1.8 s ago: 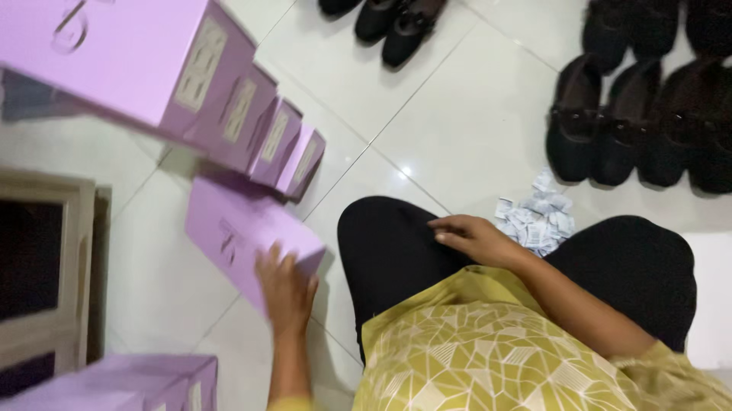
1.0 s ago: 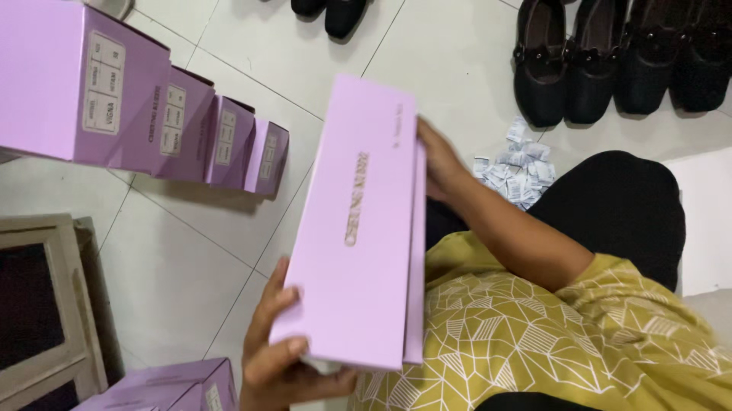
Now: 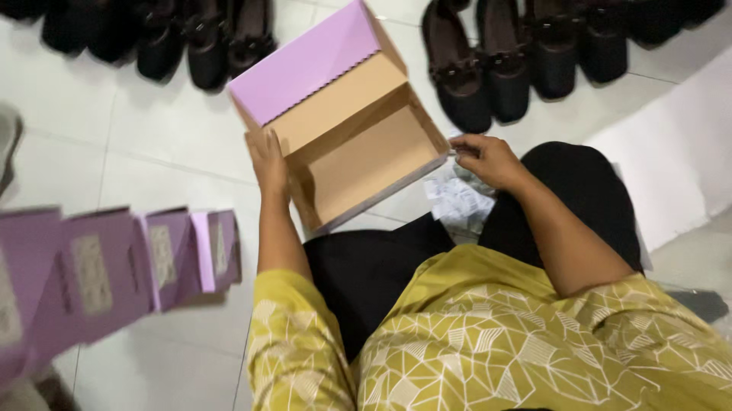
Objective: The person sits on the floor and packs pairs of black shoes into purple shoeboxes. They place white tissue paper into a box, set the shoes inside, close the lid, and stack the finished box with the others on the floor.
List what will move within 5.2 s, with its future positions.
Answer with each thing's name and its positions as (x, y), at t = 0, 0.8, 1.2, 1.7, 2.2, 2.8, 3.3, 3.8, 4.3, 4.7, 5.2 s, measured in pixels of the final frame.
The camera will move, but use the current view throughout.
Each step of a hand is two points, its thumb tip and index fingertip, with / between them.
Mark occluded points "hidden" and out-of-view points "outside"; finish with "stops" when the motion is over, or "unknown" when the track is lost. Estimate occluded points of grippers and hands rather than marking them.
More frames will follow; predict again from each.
white tissue paper sheet: (675, 154) (675, 154) (665, 163) (677, 164) (677, 151) (436, 80) (396, 114) (423, 155) (437, 173) stops
black shoe with flower strap: (249, 40) (249, 40) (249, 40) (249, 40) (249, 40) (249, 40) (249, 40) (249, 40) (249, 40) (284, 45) (281, 10)
black shoe with flower strap: (207, 46) (207, 46) (207, 46) (207, 46) (207, 46) (207, 46) (207, 46) (207, 46) (207, 46) (242, 1) outside
left hand: (266, 124)/(246, 127) (246, 198)/(262, 189) (240, 197)/(260, 190) (241, 191)/(257, 186) (242, 191)/(255, 186) (327, 166)/(302, 141) (339, 151)/(309, 138) (386, 186)/(367, 164) (389, 183)/(385, 169) stops
right hand: (459, 159)/(452, 143) (611, 172)/(617, 156) (595, 157)/(606, 143) (660, 159)/(672, 139) (651, 149)/(663, 167) (407, 202)/(378, 181) (419, 229)/(412, 224) (341, 101)/(334, 93) (246, 16)/(224, 5) (297, 2)/outside outside

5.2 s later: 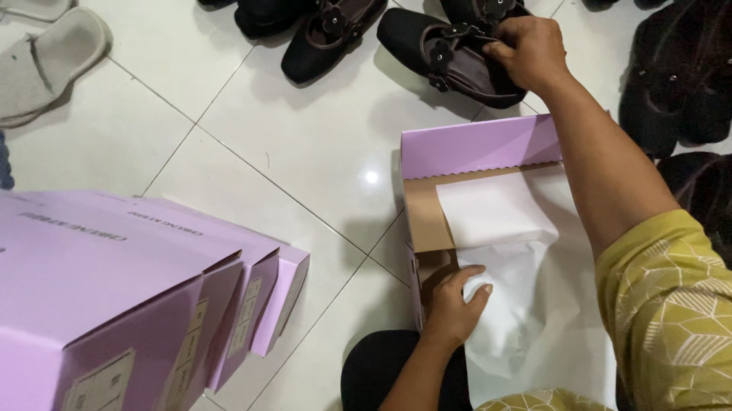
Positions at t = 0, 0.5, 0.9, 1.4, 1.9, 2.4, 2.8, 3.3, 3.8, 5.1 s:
white tissue paper sheet: (526, 285) (523, 282) (522, 280) (516, 265) (513, 259) (518, 246) stops
black shoe with flower strap: (448, 57) (406, 119) (402, 113) (402, 113) (402, 113) (528, 68) (582, 37) stops
black shoe with flower strap: (480, 11) (388, 61) (374, 68) (362, 66) (367, 70) stops
pair of black shoes with flower straps: hidden hidden hidden hidden hidden hidden hidden hidden outside (273, 151)
left hand: (487, 289)/(481, 271) (501, 313)/(494, 284) (505, 313)/(490, 265) (494, 280)/(476, 249) (489, 270)/(471, 282) (432, 299)/(421, 288) (378, 301)/(370, 268) (382, 311)/(367, 276) (389, 318)/(374, 284) (390, 309)/(377, 278)
right hand: (490, 50)/(500, 40) (425, 81)/(411, 62) (432, 50)/(420, 40) (416, 63)/(396, 53) outside (580, 75)/(588, 65) (494, 51)/(499, 26) unknown

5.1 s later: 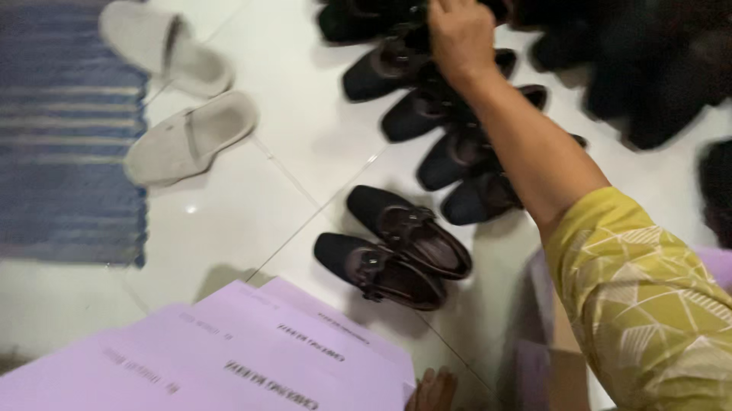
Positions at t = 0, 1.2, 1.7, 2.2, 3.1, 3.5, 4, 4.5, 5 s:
purple shoebox: (555, 331) (555, 331) (555, 331) (555, 331) (555, 331) (555, 331) (590, 336) (637, 362) outside
white tissue paper sheet: (638, 389) (638, 389) (638, 389) (638, 389) (638, 389) (638, 389) (633, 391) (632, 393) (617, 409)
black shoe with flower strap: (383, 17) (670, 197) (686, 191) outside outside outside outside outside outside
left hand: (465, 398)/(456, 363) (431, 396)/(426, 364) (435, 384)/(432, 350) (433, 362)/(428, 328) (465, 405)/(454, 368) outside/(497, 404) outside/(527, 401) outside (518, 407)/(510, 401)
right hand: (439, 20)/(433, 7) (677, 221)/(698, 219) outside outside outside outside outside outside outside

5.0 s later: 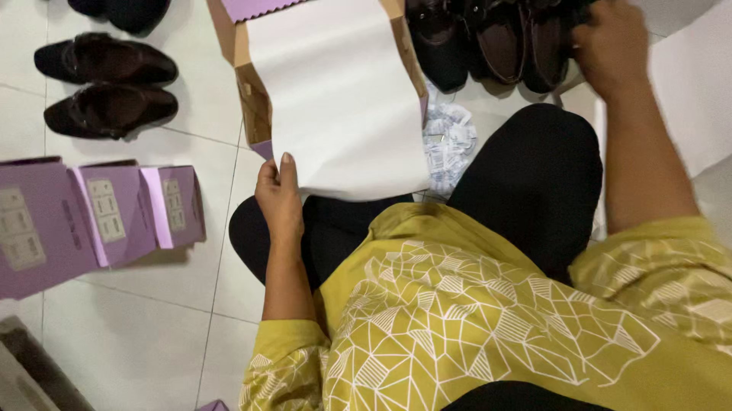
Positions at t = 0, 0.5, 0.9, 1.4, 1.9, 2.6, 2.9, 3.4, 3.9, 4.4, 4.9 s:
purple shoebox: (320, 57) (311, 71) (294, 84) stops
white tissue paper sheet: (341, 100) (343, 99) (349, 127) (354, 134) (345, 130) (347, 132) (347, 121) (346, 122) (355, 126) (355, 139) (353, 136)
black shoe with flower strap: (549, 46) (631, 14) (323, 78) (337, 127) (317, 136) (286, 149) (286, 149) (286, 149) hidden hidden hidden
left hand: (289, 154)/(294, 158) (316, 168)/(308, 157) (312, 175)/(295, 161) (300, 144)/(304, 131) (309, 133)/(286, 128) (384, 152)/(367, 124) (377, 142)/(359, 117) (358, 124)/(356, 128) (357, 123)/(357, 129) (347, 129)/(342, 119) (307, 160)/(290, 143)
right hand: (582, 47)/(578, 39) (588, 18)/(588, 5) (294, 65)/(292, 56) (331, 144)/(323, 140) (379, 107)/(381, 89) (348, 92)/(343, 86) (342, 77)/(342, 70) (328, 64)/(327, 54) (400, 148)/(383, 135) (417, 164)/(389, 145) (423, 166)/(396, 144)

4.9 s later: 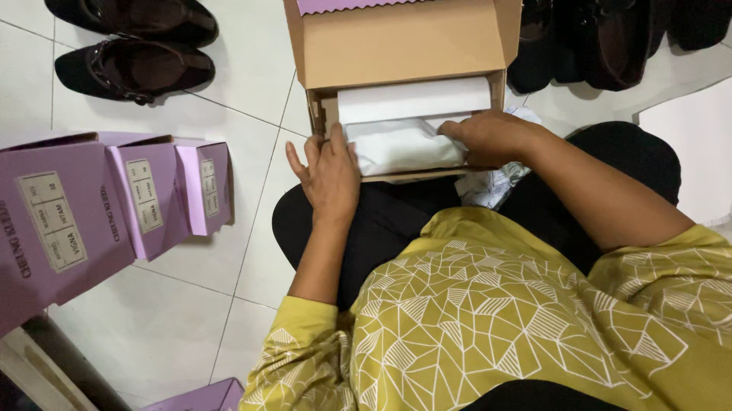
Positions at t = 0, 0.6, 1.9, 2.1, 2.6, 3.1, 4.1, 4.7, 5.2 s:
purple shoebox: (403, 86) (403, 86) (403, 86) (403, 86) (403, 86) (403, 86) (403, 86) (392, 77) (418, 105)
white tissue paper sheet: (409, 126) (410, 125) (415, 125) (415, 126) (413, 140) (430, 77) (415, 130) (395, 110) (395, 110)
black shoe with flower strap: (612, 41) (612, 41) (627, 59) (598, 111) (413, 108) (423, 124) (413, 111) (372, 42) (372, 42)
left hand: (349, 144)/(332, 123) (338, 152)/(336, 137) (391, 103)/(422, 88) (391, 94)/(414, 87) (378, 60)/(401, 41) (379, 56)/(388, 49) (368, 118)/(373, 106) (258, 6)/(269, 9) (253, 53)/(270, 45)
right hand: (471, 163)/(443, 135) (475, 159)/(446, 135) (621, 87)/(626, 62) (563, 138)/(580, 111) (470, 114)/(460, 84) (467, 119)/(479, 94) (517, 117)/(528, 90) (523, 128)/(528, 118) (548, 32)/(506, 39)

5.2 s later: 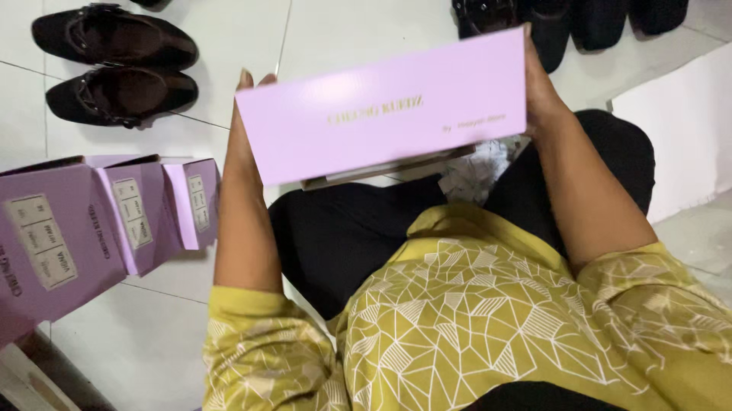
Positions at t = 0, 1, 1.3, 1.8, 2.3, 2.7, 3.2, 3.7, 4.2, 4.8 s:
purple shoebox: (387, 112) (356, 77) (362, 71) (315, 38) (317, 43) (347, 85) (329, 82) (341, 78) outside outside
left hand: (236, 72)/(254, 63) (274, 127)/(252, 99) (301, 146)/(240, 77) (255, 67)/(244, 63) (246, 90)/(251, 79) (263, 112)/(246, 82) (296, 119)/(234, 96) (286, 121)/(237, 97) outside outside
right hand: (516, 36)/(479, 44) outside outside outside outside outside (419, 34)/outside outside (358, 72)/(342, 80) (412, 67)/(401, 58)

